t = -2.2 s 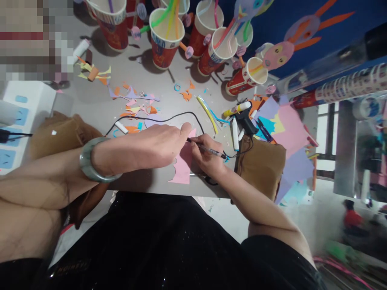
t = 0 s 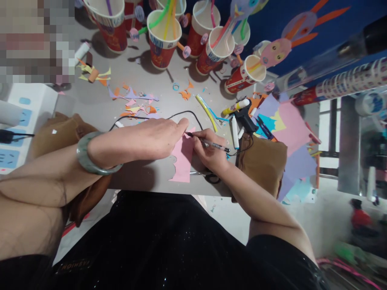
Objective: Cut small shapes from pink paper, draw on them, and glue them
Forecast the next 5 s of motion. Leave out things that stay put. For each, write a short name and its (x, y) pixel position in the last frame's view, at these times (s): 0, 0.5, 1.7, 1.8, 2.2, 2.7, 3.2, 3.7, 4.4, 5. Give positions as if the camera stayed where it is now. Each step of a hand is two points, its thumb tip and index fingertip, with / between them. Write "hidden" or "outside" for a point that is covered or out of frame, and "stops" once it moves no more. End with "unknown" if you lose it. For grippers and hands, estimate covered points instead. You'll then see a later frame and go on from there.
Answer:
black pen: (208, 143) (205, 145) (175, 99) (174, 99) (184, 97) (202, 122) (222, 113) (213, 108) (201, 118) (201, 118)
pink paper sheet: (183, 160) (183, 160) (183, 160) (183, 160) (183, 160) (183, 160) (183, 160) (183, 160) (183, 160) (195, 157)
small red round cap: hidden hidden (179, 132) (179, 131) (180, 131) (195, 117) (210, 104) (209, 100) (213, 104) (213, 104)
left hand: (173, 137)/(177, 133) (172, 138)/(177, 133) (175, 156)/(181, 154) (175, 155)/(180, 155) (175, 155)/(181, 152) (175, 142)/(179, 144) (176, 115)/(185, 107) (169, 131)/(172, 122) (164, 142)/(169, 133) (175, 138)/(178, 133)
right hand: (193, 137)/(191, 137) (191, 139)/(189, 140) (179, 119)/(178, 121) (179, 119)/(177, 120) (181, 118)/(185, 120) (188, 124)/(186, 119) (206, 106)/(203, 100) (214, 101)/(208, 94) (212, 141)/(211, 139) (218, 175)/(214, 170)

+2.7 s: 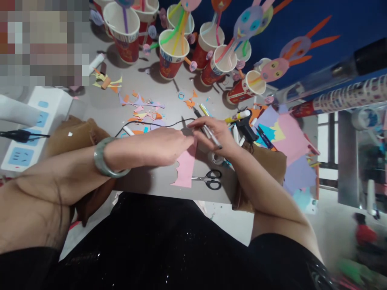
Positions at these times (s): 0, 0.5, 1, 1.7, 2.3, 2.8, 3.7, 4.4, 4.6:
black pen: (207, 131) (225, 123) (217, 117) (205, 127) (205, 127) (205, 127) (205, 127) hidden hidden
pink paper sheet: (185, 164) (185, 164) (185, 164) (185, 164) (195, 153) (197, 127) (205, 34) (212, 69) (211, 71)
black-handled scissors: (206, 179) (206, 179) (206, 179) (206, 179) (206, 179) (204, 185) (244, 132) (217, 134) (217, 134)
small red round cap: (199, 125) (213, 113) (212, 109) (216, 113) (216, 113) (216, 113) (216, 113) hidden hidden
left hand: (179, 148)/(183, 149) (182, 122)/(190, 116) (174, 137)/(176, 128) (168, 147)/(173, 138) (179, 144)/(182, 139) unknown
right hand: (193, 131)/(190, 126) (209, 115)/(207, 109) (217, 110)/(212, 104) (214, 148)/(213, 146) (219, 182)/(215, 177) (224, 183)/(217, 181) (226, 164)/(220, 150) (208, 158)/(207, 152) (208, 157)/(208, 154)

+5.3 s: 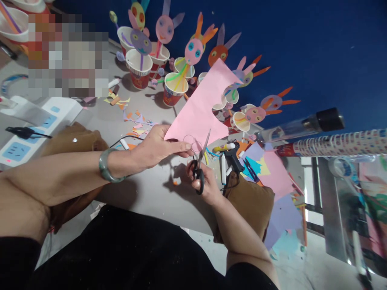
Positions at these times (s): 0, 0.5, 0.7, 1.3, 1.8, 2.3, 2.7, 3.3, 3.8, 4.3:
pink paper sheet: (200, 107) (199, 107) (199, 106) (204, 105) (207, 107) (212, 111) (214, 114) (218, 118) (217, 117) (211, 119)
right hand: (191, 182)/(192, 177) (189, 180)/(192, 178) (190, 179)/(193, 179) (193, 182)/(195, 181) stops

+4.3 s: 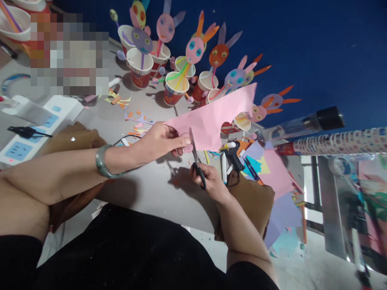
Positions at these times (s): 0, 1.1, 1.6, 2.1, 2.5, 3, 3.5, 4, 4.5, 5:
pink paper sheet: (213, 118) (218, 132) (219, 134) (221, 142) (223, 146) (217, 144) (212, 142) (210, 146) (209, 148) (206, 148)
left hand: (192, 142)/(188, 144) (189, 144)/(187, 152) (189, 146)/(187, 155) (189, 145)/(184, 151) (188, 144)/(181, 148) (190, 141)/(182, 145) (189, 143)/(184, 147) (190, 142)/(184, 148) stops
right hand: (191, 177)/(198, 181) (193, 178)/(197, 180) (192, 180)/(197, 181) (195, 179)/(198, 181) (194, 179)/(197, 181) (196, 179)/(201, 181) (198, 180)/(199, 181) stops

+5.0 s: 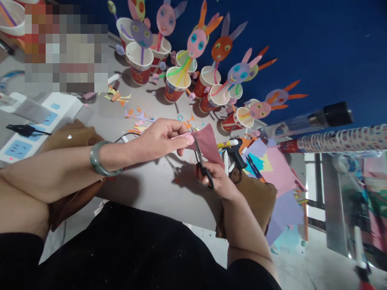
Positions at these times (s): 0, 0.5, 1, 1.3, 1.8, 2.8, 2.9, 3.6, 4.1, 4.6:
pink paper sheet: (209, 145) (208, 146) (207, 147) (207, 149) (207, 151) (207, 150) (206, 150) (207, 148) (205, 140) (207, 136)
black-handled scissors: (200, 160) (200, 160) (199, 161) (200, 161) (199, 161) (199, 161) (199, 161) (200, 160) (200, 155) (238, 150)
small pink paper cutout with drawn circles: hidden hidden hidden hidden hidden hidden hidden hidden (182, 138) (181, 127)
left hand: (192, 140)/(183, 147) (192, 142)/(184, 149) (190, 136)/(183, 145) (190, 144)/(183, 149) (192, 146)/(186, 151) (192, 146)/(185, 151) (193, 146)/(186, 151) (192, 144)/(185, 151) (194, 141)/(184, 148) (192, 129)/(184, 134)
right hand: (202, 180)/(203, 180) (201, 180)/(202, 180) (201, 186)/(201, 180) (198, 182)/(200, 179) (198, 180)/(201, 179) (200, 182)/(200, 180) (200, 181)/(201, 180) (200, 181)/(203, 180) (200, 172)/(201, 177) (245, 164)/(221, 173)

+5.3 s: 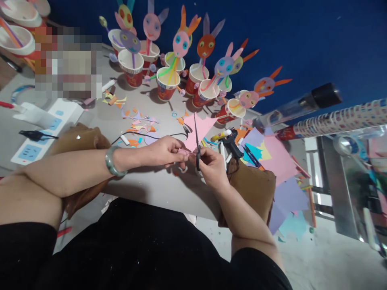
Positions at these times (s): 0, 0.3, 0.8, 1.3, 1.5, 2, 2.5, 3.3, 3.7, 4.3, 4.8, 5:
black-handled scissors: (198, 147) (218, 141) (205, 144) (205, 146) (201, 148) (190, 156) stops
small pink paper cutout with drawn circles: (185, 152) (197, 144) (189, 148) (181, 137) (180, 138) (181, 145) stops
left hand: (193, 160)/(188, 162) (189, 145)/(184, 150) (196, 153)/(187, 155) (185, 139)/(181, 145) (184, 137)/(180, 146) (182, 145)/(180, 153) (182, 147)/(182, 156) (182, 146)/(182, 156) (182, 145)/(182, 154) (182, 145)/(181, 155) (181, 143)/(179, 154) (183, 141)/(179, 153)
right hand: (186, 156)/(196, 161) (200, 147)/(206, 154) (188, 154)/(195, 158) (188, 160)/(199, 158) (191, 166)/(200, 164) (188, 176)/(191, 173) (189, 174)/(191, 174) (190, 174)/(192, 175) stops

